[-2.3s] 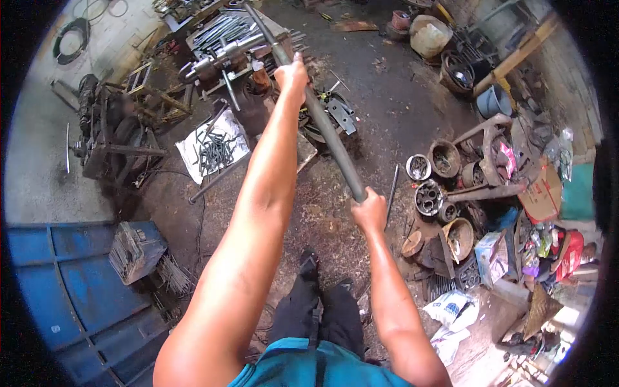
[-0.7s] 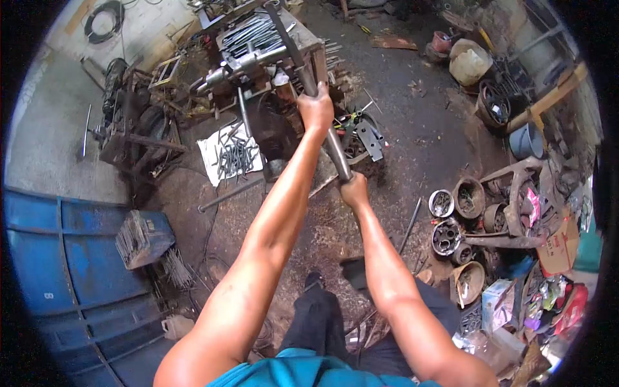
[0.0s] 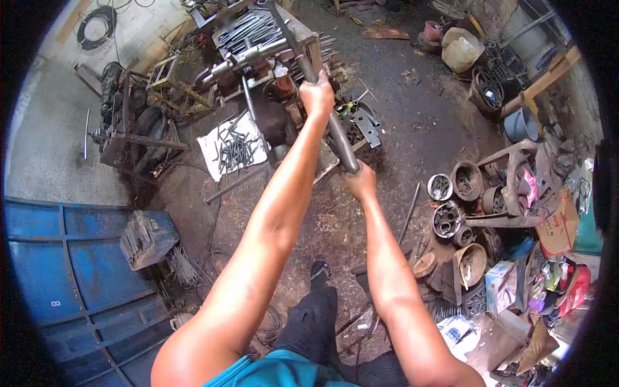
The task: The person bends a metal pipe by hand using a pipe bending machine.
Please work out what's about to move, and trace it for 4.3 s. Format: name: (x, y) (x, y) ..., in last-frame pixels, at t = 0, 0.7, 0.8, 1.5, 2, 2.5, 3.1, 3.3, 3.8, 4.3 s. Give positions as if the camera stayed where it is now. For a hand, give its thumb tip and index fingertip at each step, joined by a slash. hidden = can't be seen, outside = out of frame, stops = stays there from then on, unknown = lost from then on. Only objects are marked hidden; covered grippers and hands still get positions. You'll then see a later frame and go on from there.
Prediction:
long steel lever pipe: (323, 106) (400, 215) (410, 211) hidden (402, 161) (348, 144) (324, 111) (317, 95) (300, 56) (300, 56)
short steel rod with bent end: (249, 101) (239, 125) (230, 107) (270, 61) (210, 53) (214, 56) (206, 66) (206, 68) (180, 81) (195, 93)
left hand: (324, 72)/(326, 87) (254, 127)/(226, 116) (243, 111)/(212, 98) (251, 74)/(247, 79) (187, 49)/(201, 49) (201, 47)/(216, 46) (200, 53)/(209, 44) (196, 55)/(208, 45) (161, 72)/(173, 61) (165, 95)/(178, 101)
right hand: (344, 172)/(349, 166) (396, 235)/(411, 209) (405, 238)/(414, 204) outside (415, 199)/(425, 161) (348, 187)/(363, 171) (331, 129)/(326, 124) (324, 104)/(317, 96) (198, 49)/(201, 51) (186, 63)/(192, 57)

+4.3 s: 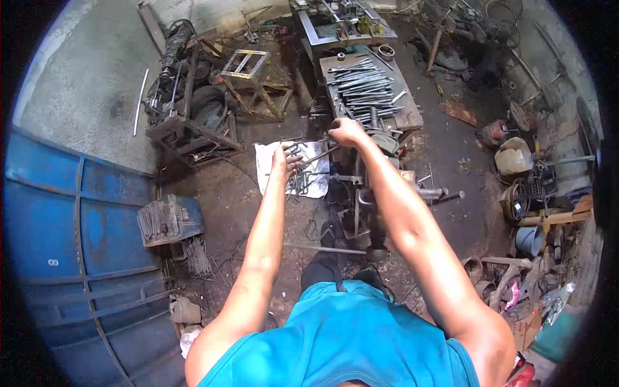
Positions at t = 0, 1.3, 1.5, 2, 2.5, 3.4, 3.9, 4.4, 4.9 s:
long steel lever pipe: (445, 199) (445, 199) (445, 199) (445, 199) (445, 199) (445, 199) (417, 186) (447, 288) (496, 296)
short straight steel rod: hidden hidden hidden (380, 92) (426, 206) (397, 248) (390, 250) (387, 256) (394, 242)
left hand: (286, 145)/(292, 151) (355, 107)/(356, 101) (354, 106)/(355, 101) (354, 80)/(353, 86) (388, 170)/(391, 177) (403, 245)/(402, 247) (395, 251)/(392, 255) (393, 255)/(390, 258) (401, 237)/(401, 242)
right hand: (332, 134)/(334, 123) (395, 116)/(398, 113) (393, 113)/(396, 111) (415, 105)/(411, 109) (489, 203)/(474, 181) (427, 236)/(409, 238) (417, 201)/(417, 195) (442, 279)/(448, 272) (488, 264)/(490, 267)

